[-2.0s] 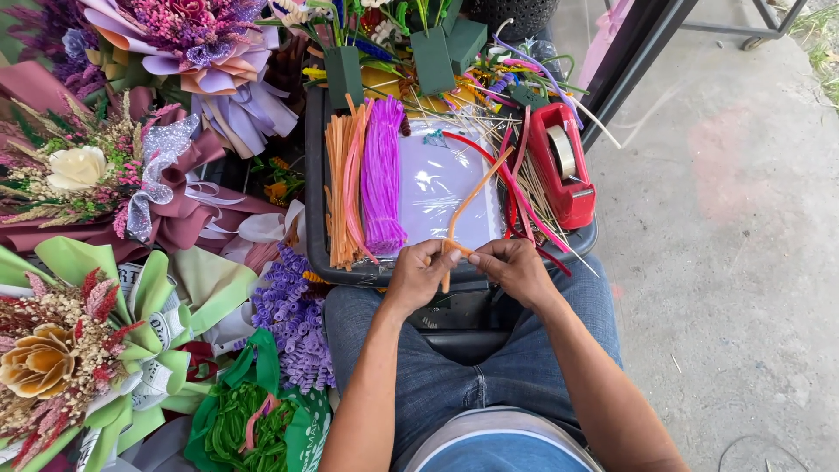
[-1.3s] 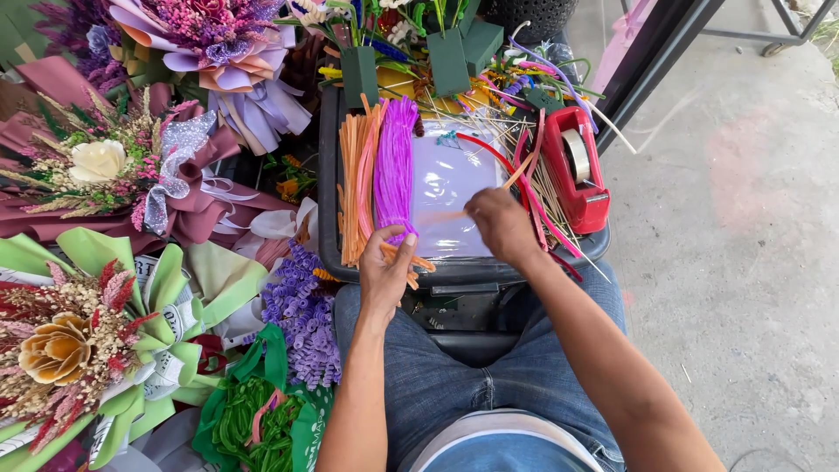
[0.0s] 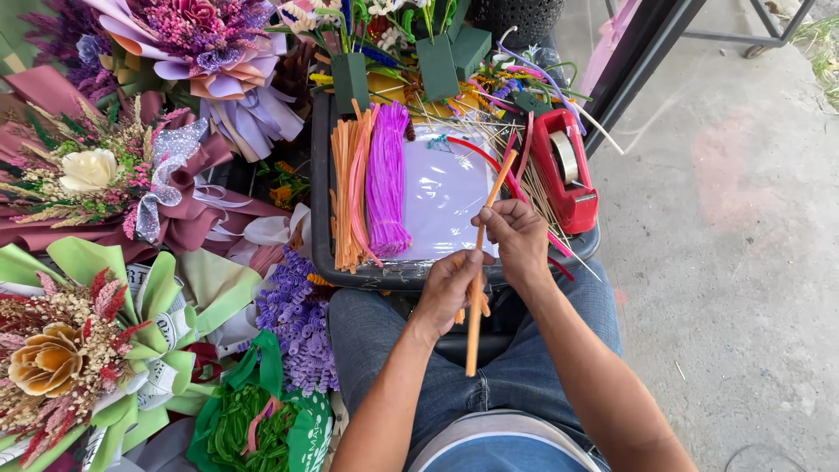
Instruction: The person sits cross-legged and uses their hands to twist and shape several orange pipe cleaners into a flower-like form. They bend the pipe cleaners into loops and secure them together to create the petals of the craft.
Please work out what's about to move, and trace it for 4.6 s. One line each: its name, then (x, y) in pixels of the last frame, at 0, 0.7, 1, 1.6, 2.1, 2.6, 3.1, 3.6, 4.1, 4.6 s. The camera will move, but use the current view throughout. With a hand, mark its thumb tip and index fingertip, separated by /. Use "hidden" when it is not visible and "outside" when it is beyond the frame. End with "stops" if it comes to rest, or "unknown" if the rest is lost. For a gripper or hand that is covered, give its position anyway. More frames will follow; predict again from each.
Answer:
long orange pipe cleaner: (478, 256) (484, 267) (483, 277) (506, 239) (476, 251) (487, 240) (474, 237) (461, 260) (458, 243) (458, 247)
bunch of short orange pipe cleaners: (469, 302) (464, 295) (463, 287) (462, 274) (460, 264) (459, 242) (460, 248) (461, 253) (463, 258) (473, 262)
left hand: (482, 249)/(493, 264) (479, 280)/(474, 300) (477, 291)/(477, 309) (487, 282)/(484, 314) (456, 222)/(469, 221) (471, 243)/(470, 240) (439, 227)/(443, 224) (444, 223)/(447, 212) (468, 252)/(458, 248) (468, 259)/(474, 272)
right hand: (480, 210)/(486, 210) (510, 190)/(500, 194) (558, 161)/(552, 161) (518, 196)/(504, 199) (455, 274)/(460, 255) (461, 267)/(466, 256) (484, 260)/(495, 246) (474, 276)/(483, 270) (477, 265)/(470, 259) (473, 253)/(470, 253)

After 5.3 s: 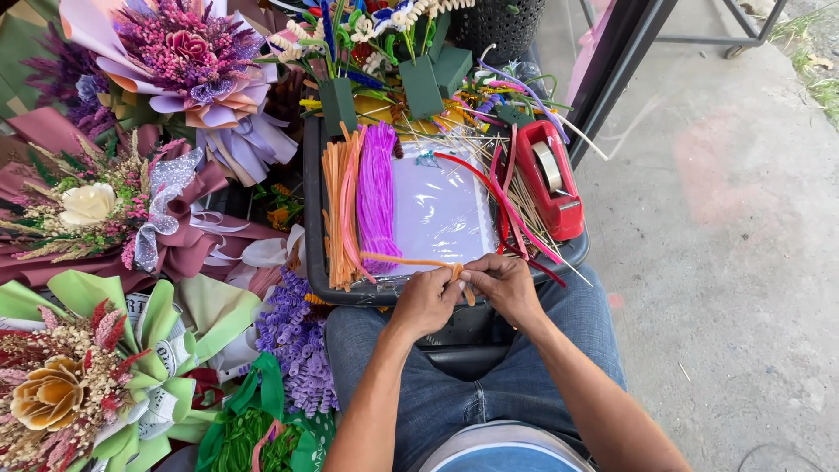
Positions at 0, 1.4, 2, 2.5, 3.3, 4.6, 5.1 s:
long orange pipe cleaner: (448, 265) (442, 290) (453, 247) (439, 249) (443, 258) (465, 296) (470, 266)
bunch of short orange pipe cleaners: (464, 285) (458, 300) (484, 280) (454, 280) (457, 283) (457, 302) (468, 307)
left hand: (461, 282)/(458, 297) (438, 263)/(440, 251) (393, 235)/(397, 222) (443, 255)/(438, 247) (446, 267)/(456, 262) (461, 297)/(466, 307) (469, 309)/(458, 325)
right hand: (458, 273)/(460, 268) (462, 287)/(460, 286) (485, 264)/(487, 266) (459, 263)/(458, 266) (456, 265)/(456, 264) (499, 226)/(500, 224) (470, 217)/(460, 210)

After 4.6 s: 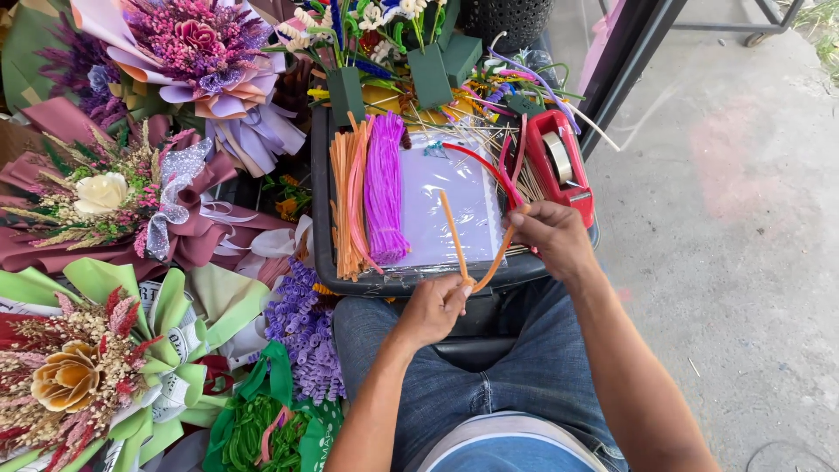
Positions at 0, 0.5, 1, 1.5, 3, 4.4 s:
long orange pipe cleaner: (472, 286) (477, 256) (487, 261) (485, 211) (474, 208) (479, 315)
left hand: (468, 286)/(473, 297) (476, 299)/(465, 314) (471, 290)/(477, 301) (472, 268)/(485, 278) (461, 262)/(468, 268) (469, 265)/(481, 264)
right hand: (508, 215)/(508, 214) (478, 206)/(468, 199) (517, 196)/(505, 197) (488, 210)/(474, 212) (467, 236)/(464, 234) (478, 268)/(482, 288)

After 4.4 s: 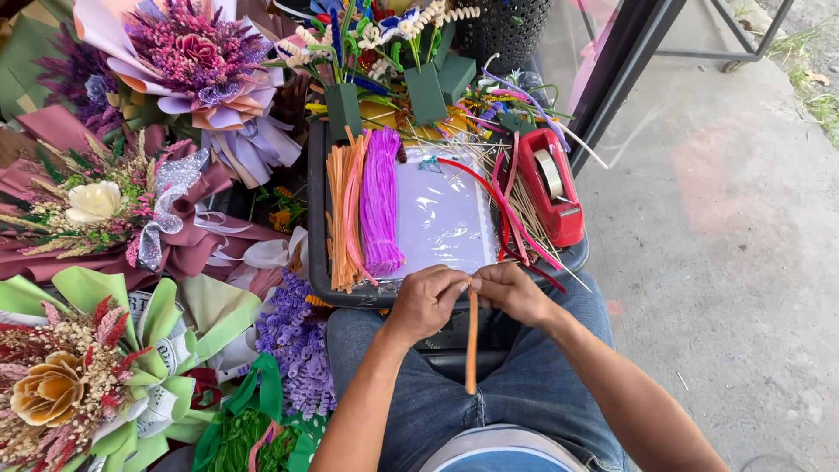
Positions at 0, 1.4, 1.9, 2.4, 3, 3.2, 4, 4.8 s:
long orange pipe cleaner: (472, 328) (464, 263) (470, 255) (470, 253) (464, 263) (463, 262) (467, 263) (473, 273)
bunch of short orange pipe cleaners: hidden hidden hidden (468, 291) (472, 302) (476, 301) (475, 301) (485, 310)
left hand: (463, 279)/(474, 278) (456, 288)/(463, 291) (460, 290)/(462, 289) (462, 281)/(465, 284) (457, 286)/(459, 316) (464, 297)/(463, 305) (460, 295)/(465, 293) (458, 294)/(462, 292)
right hand: (471, 282)/(475, 301) (462, 266)/(449, 277) (462, 266)/(465, 281) (471, 258)/(469, 250) (462, 278)/(462, 284) (461, 280)/(461, 283) (463, 282)/(465, 283) (471, 302)/(475, 301)

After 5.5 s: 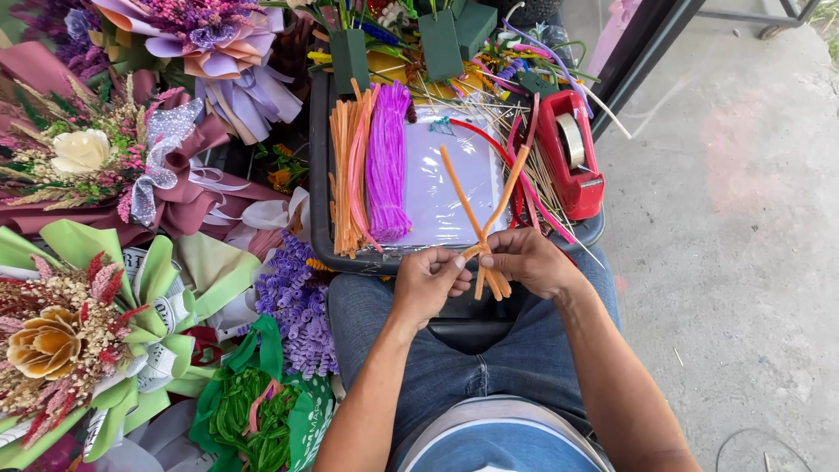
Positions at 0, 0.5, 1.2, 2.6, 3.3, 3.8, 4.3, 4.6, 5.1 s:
left hand: (462, 258)/(464, 259) (471, 257)/(471, 262) (468, 260)/(468, 261) (468, 258)/(478, 269) (472, 268)/(468, 267) (473, 264)/(476, 275) (474, 269)/(482, 278) (469, 274)/(471, 286) (470, 260)/(477, 283)
right hand: (482, 261)/(482, 257) (475, 259)/(474, 243) (476, 251)/(473, 261) (472, 251)/(474, 259) (474, 249)/(479, 253) (469, 240)/(474, 250) (472, 249)/(478, 254) (470, 254)/(477, 261) (473, 234)/(478, 243)

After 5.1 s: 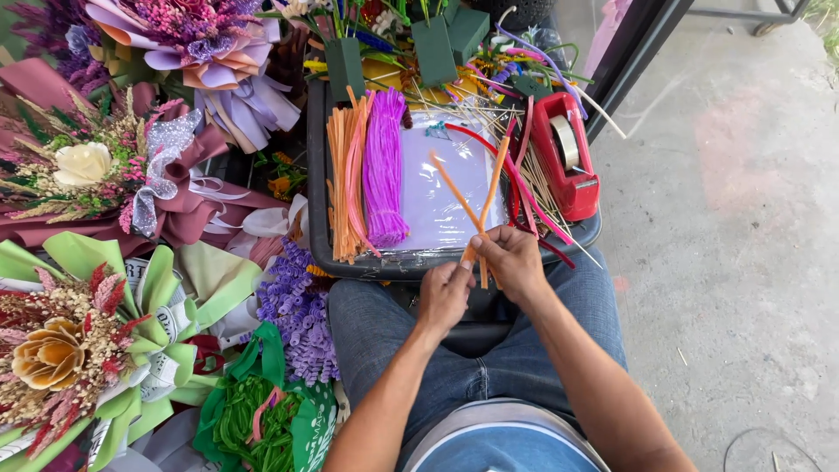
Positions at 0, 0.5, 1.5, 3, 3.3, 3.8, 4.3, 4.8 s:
long orange pipe cleaner: (480, 229) (477, 230) (485, 232) (478, 225) (478, 228) (472, 221) (464, 222) (479, 230)
bunch of short orange pipe cleaners: (477, 262) (480, 262) (482, 269) (471, 251) (469, 253) (470, 249) (464, 247) (475, 261)
left hand: (468, 263)/(477, 286) (470, 265)/(480, 288) (474, 271)/(469, 299) (470, 262)/(469, 285) (464, 263)/(467, 291) (468, 258)/(474, 284) (470, 257)/(477, 286) (478, 272)/(471, 307)
right hand: (470, 237)/(476, 246) (472, 255)/(474, 253) (475, 249)/(482, 256) (463, 250)/(468, 253) (465, 259)/(470, 260) (470, 258)/(472, 259) (466, 249)/(465, 258) (473, 235)/(480, 255)

